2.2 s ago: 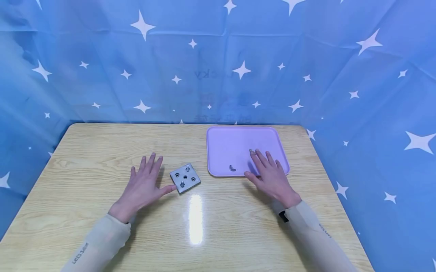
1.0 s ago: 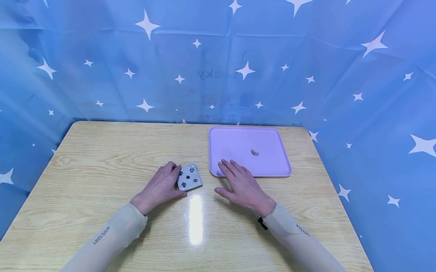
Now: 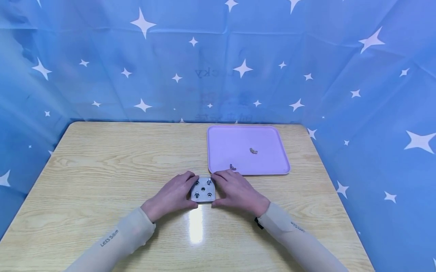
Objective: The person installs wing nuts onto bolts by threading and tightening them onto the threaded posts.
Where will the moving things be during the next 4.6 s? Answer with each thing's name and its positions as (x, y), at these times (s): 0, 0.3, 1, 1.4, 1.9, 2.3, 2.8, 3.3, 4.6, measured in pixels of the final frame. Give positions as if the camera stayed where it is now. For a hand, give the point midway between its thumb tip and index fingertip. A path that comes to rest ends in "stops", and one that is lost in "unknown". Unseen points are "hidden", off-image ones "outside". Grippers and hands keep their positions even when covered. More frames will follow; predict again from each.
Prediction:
metal wing nut: (232, 167) (232, 167) (233, 166) (234, 166) (233, 165) (230, 170) (220, 179) (216, 182) (215, 180)
right hand: (217, 189) (218, 191) (239, 165) (237, 168) (239, 168) (234, 172) (222, 183) (218, 185) (218, 184)

